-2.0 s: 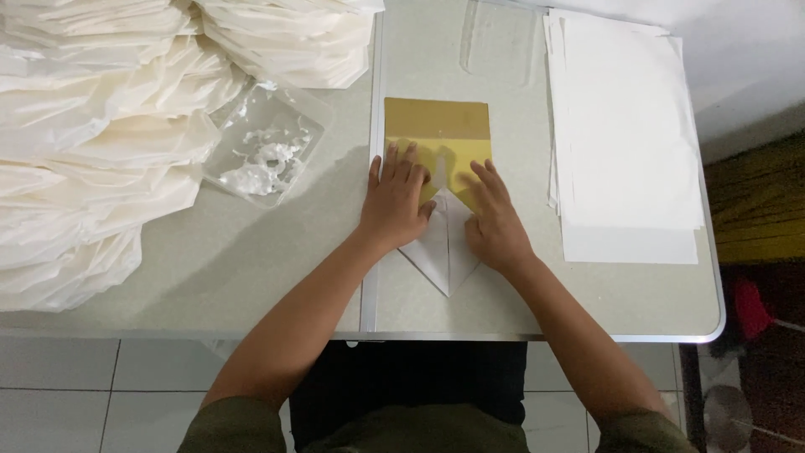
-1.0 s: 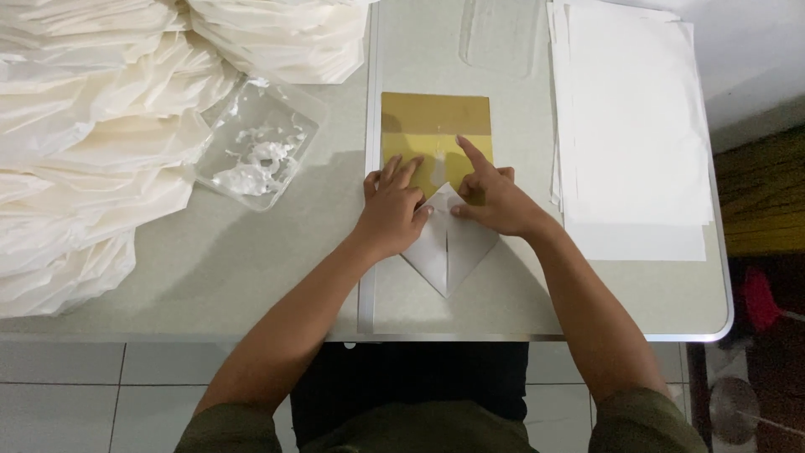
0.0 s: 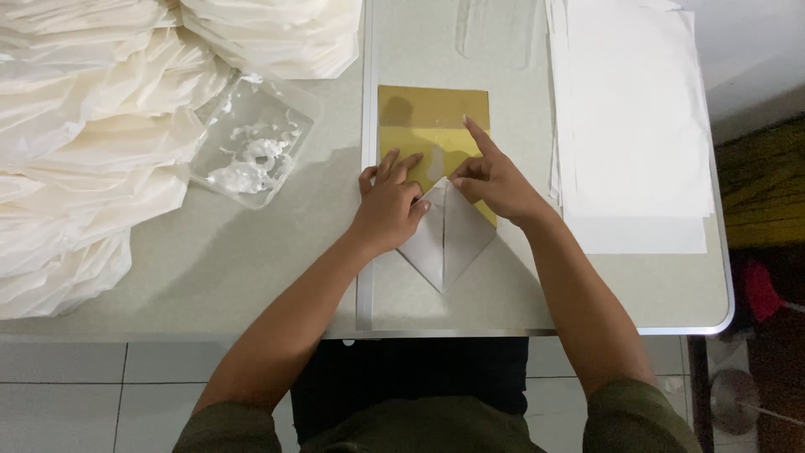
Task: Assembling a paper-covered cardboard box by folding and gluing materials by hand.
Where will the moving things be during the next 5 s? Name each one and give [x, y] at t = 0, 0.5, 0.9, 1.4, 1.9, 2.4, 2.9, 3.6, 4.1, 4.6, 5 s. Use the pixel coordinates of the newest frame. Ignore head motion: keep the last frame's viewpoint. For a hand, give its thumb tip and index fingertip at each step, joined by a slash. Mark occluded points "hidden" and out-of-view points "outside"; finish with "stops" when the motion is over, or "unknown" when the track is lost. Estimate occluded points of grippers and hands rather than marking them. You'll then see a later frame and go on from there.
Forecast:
left hand: [427, 204]/[421, 203] [427, 203]/[420, 201] [424, 193]/[417, 195] [412, 195]/[412, 195] [410, 201]/[415, 200] [412, 206]/[414, 208] [421, 212]/[423, 213] [427, 218]/[421, 214] [424, 221]/[421, 201] stops
right hand: [456, 185]/[466, 124] [466, 182]/[478, 125] [466, 210]/[480, 148] [459, 195]/[469, 142] [462, 208]/[456, 172] [459, 214]/[450, 194] [450, 221]/[440, 198] [445, 227]/[432, 193] [439, 224]/[447, 169] [438, 227]/[446, 167] [448, 214]/[458, 153]

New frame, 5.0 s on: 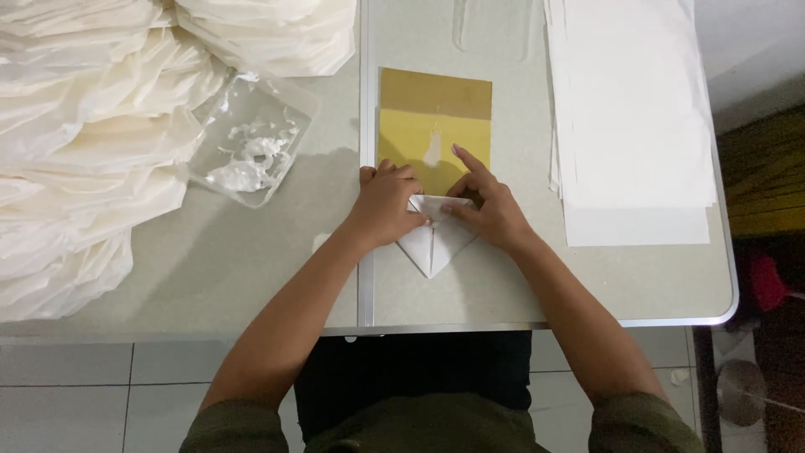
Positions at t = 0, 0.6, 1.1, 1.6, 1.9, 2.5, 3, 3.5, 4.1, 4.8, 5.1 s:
left hand: [422, 220]/[418, 205] [427, 214]/[417, 205] [426, 205]/[417, 204] [420, 193]/[420, 183] [419, 193]/[419, 183] [419, 193]/[419, 187] [421, 192]/[418, 189] [416, 186]/[419, 188] [415, 187]/[419, 188] [418, 188]/[425, 174] [419, 190]/[428, 173]
right hand: [447, 209]/[456, 147] [457, 212]/[453, 153] [453, 210]/[453, 172] [454, 228]/[431, 219] [454, 224]/[427, 219] [474, 232]/[430, 210] [436, 254]/[428, 213] [439, 260]/[429, 210] [442, 247]/[432, 219] stops

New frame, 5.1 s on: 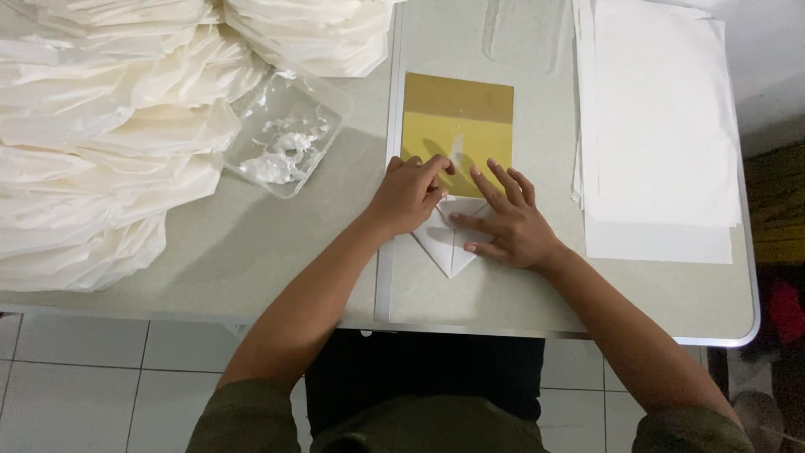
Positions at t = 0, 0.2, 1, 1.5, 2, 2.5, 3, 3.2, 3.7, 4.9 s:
yellow cardboard template: [458, 136] [458, 134] [462, 122] [472, 118] [478, 121] [476, 120] [473, 114] stops
folded white paper bag: [452, 230] [451, 227] [460, 201] [470, 195] [475, 192] [477, 190] [473, 185] [472, 188] [467, 191] [464, 190]
left hand: [441, 191]/[451, 175] [441, 187]/[451, 170] [447, 182]/[448, 164] [451, 197]/[453, 185] [466, 209]/[455, 195] [466, 211]/[464, 210] [466, 194]/[457, 204] [464, 201]/[456, 205] [459, 200]/[450, 210] [455, 188]/[449, 193]
right hand: [462, 247]/[451, 223] [468, 250]/[461, 214] [486, 197]/[488, 169] [489, 198]/[507, 184] [492, 213]/[520, 212] [485, 217]/[519, 213] [488, 197]/[491, 174] [485, 202]/[487, 173] [479, 205]/[484, 166] [469, 195]/[477, 157]

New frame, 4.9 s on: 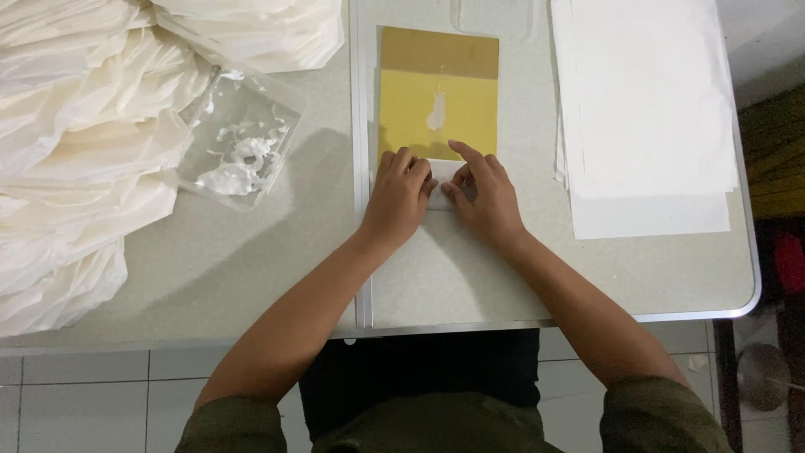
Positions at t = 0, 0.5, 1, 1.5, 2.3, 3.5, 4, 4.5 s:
left hand: [432, 180]/[426, 185] [433, 178]/[427, 160] [431, 185]/[420, 156] [425, 177]/[420, 159] [423, 178]/[420, 159] [422, 187]/[421, 175] [424, 174]/[420, 153] [427, 201]/[419, 197]
right hand: [447, 185]/[451, 145] [440, 183]/[454, 134] [440, 188]/[445, 122] [447, 199]/[436, 179] [455, 186]/[452, 147] [453, 186]/[451, 148] [451, 176]/[456, 139] [460, 175]/[456, 134]

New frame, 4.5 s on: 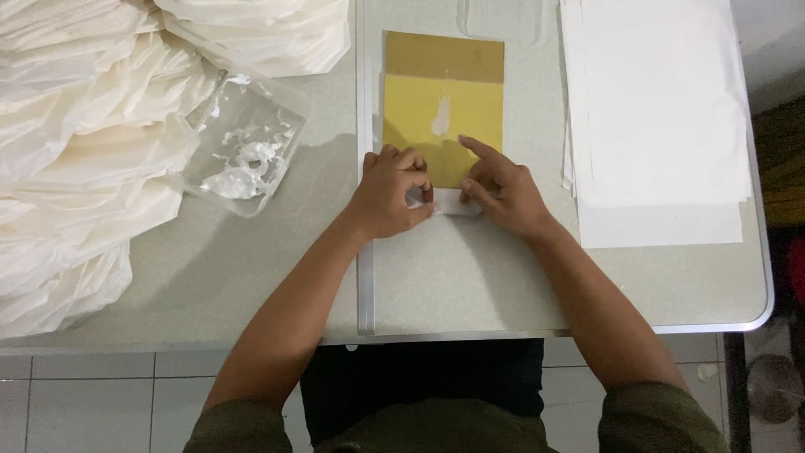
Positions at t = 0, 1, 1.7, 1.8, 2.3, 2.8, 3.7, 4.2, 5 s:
yellow cardboard template: [443, 111] [449, 117] [466, 120] [484, 134] [515, 131] [525, 121] [520, 121] [535, 161] [578, 152]
folded white paper bag: [447, 200] [450, 202] [431, 219] [429, 228] [418, 175] [415, 153] [417, 157] [424, 168] [438, 156]
left hand: [432, 208]/[424, 204] [428, 184]/[385, 139] [410, 185]/[395, 108] [418, 196]/[406, 118] [413, 180]/[407, 136] [409, 158]/[409, 162] [408, 163]/[408, 171] [415, 169]/[407, 182] [385, 157]/[377, 174]
right hand: [465, 182]/[462, 141] [466, 162]/[518, 98] [518, 135]/[568, 90] [535, 130]/[591, 84] [604, 102]/[654, 76] [612, 101]/[664, 85] [613, 95]/[665, 77] [627, 97]/[701, 59] [692, 92]/[719, 72]

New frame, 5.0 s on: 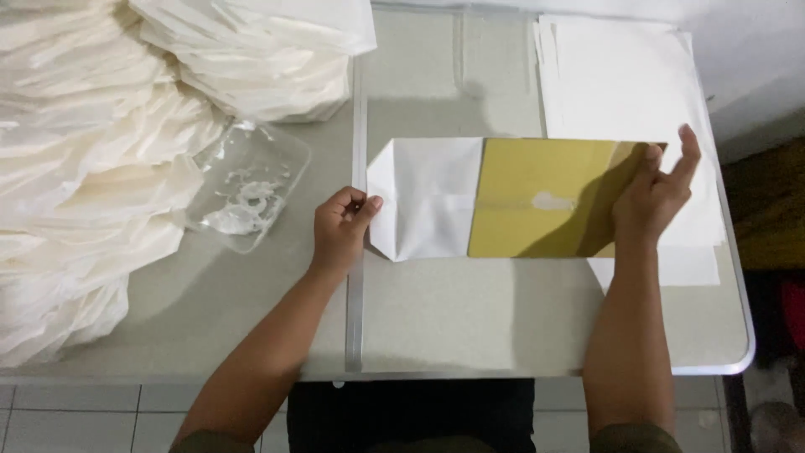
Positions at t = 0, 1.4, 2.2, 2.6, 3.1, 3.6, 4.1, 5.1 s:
yellow cardboard template: [560, 198] [568, 188] [528, 209] [495, 221] [447, 263] stops
folded white paper bag: [428, 199] [400, 168] [434, 243] [436, 268] [440, 269] [442, 262] [444, 262] [443, 279]
left hand: [379, 199]/[370, 214] [339, 176]/[327, 201] [368, 196]/[373, 178] [413, 220]/[413, 191] [421, 215]/[401, 186] [439, 244]/[414, 193] [440, 243]/[413, 192] [418, 225]/[410, 207]
right hand: [661, 147]/[683, 130] [670, 146]/[699, 134] [565, 153]/[586, 133] [517, 175]/[530, 141] [454, 215]/[456, 173] [437, 219]/[426, 181] [447, 208]/[438, 167] [451, 230]/[453, 167]

